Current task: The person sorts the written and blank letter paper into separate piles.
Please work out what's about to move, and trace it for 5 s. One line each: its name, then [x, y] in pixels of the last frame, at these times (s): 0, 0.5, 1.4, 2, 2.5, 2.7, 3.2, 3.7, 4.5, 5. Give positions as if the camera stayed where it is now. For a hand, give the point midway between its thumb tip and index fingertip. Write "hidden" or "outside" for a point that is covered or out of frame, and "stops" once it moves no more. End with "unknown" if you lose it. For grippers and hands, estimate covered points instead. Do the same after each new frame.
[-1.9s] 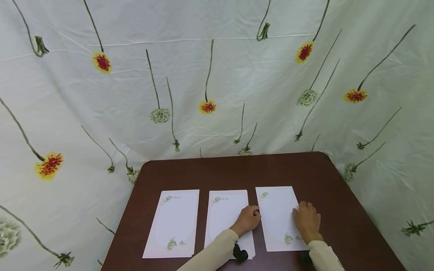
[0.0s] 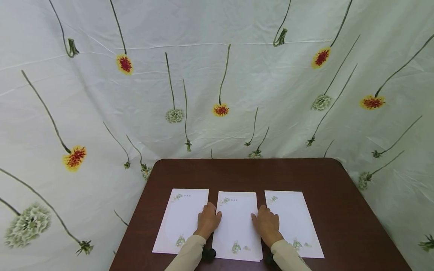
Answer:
right hand: [248, 214] [249, 213] [249, 213] [248, 212] [247, 209] [248, 210] [247, 214] [245, 216] [248, 210] [244, 205]

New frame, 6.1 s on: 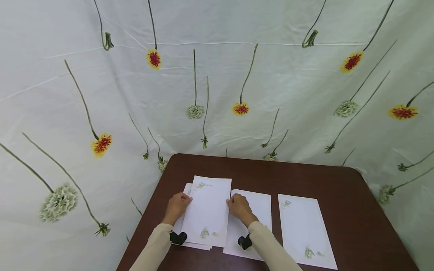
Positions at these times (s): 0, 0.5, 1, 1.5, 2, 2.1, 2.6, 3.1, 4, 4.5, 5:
written floral letter sheet: [207, 210] [200, 212] stops
left hand: [181, 199] [174, 200] [172, 201] [173, 202] [173, 202] [173, 202] [185, 199] [215, 207] [222, 212] stops
right hand: [220, 202] [214, 204] [210, 203] [210, 204] [211, 203] [211, 204] [238, 200] [264, 210] [262, 217] stops

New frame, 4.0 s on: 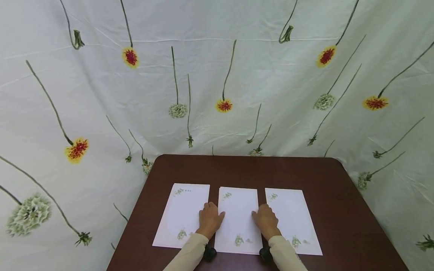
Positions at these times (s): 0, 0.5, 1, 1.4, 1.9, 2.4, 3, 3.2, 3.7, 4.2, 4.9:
blank floral letter sheet: [239, 219] [238, 218] [239, 219] [239, 216] [240, 217] [241, 216] [238, 214] [237, 212] [252, 211] [279, 213] [292, 217]
left hand: [210, 210] [211, 210] [211, 210] [211, 209] [213, 209] [214, 208] [212, 204] [212, 203] [223, 200] [249, 202] [262, 212]
right hand: [250, 212] [248, 210] [249, 210] [248, 210] [251, 209] [251, 209] [247, 207] [247, 204] [262, 201] [289, 203] [299, 207]

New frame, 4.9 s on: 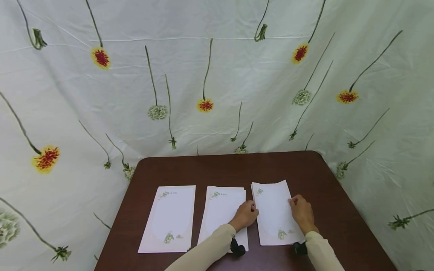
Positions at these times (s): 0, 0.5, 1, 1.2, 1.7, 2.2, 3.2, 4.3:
left hand: [247, 209] [248, 211] [247, 212] [246, 211] [226, 197] [197, 199] [198, 206] [199, 206]
right hand: [283, 201] [284, 204] [282, 204] [283, 203] [262, 198] [240, 202] [235, 207] [235, 205]

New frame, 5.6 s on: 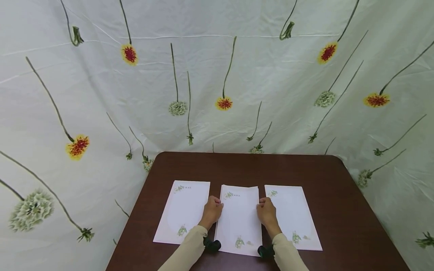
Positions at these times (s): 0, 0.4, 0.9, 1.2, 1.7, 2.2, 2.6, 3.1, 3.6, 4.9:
written floral letter sheet: [239, 218] [237, 213] [217, 210] [204, 208] [189, 211] [186, 212] stops
left hand: [213, 202] [208, 198] [192, 194] [178, 195] [164, 199] [160, 200] [160, 200] [160, 201] [160, 199] [209, 203]
right hand: [251, 202] [247, 198] [229, 193] [216, 192] [202, 194] [198, 196] [197, 198] [198, 198] [201, 197] [248, 203]

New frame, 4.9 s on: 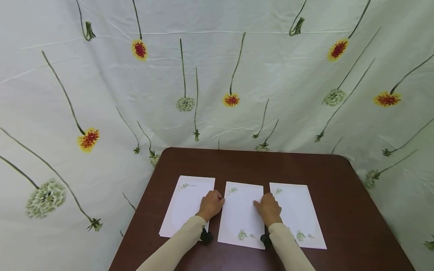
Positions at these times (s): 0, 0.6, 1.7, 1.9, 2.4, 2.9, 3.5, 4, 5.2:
blank floral letter sheet: [243, 214] [244, 214] [243, 211] [243, 210] [244, 207] [261, 204] [292, 205] [305, 206] [303, 207]
left hand: [214, 199] [217, 203] [217, 199] [216, 198] [217, 196] [229, 197] [256, 198] [265, 203] [265, 206]
right hand: [252, 201] [252, 202] [251, 203] [250, 204] [253, 203] [268, 198] [295, 200] [305, 203] [304, 205]

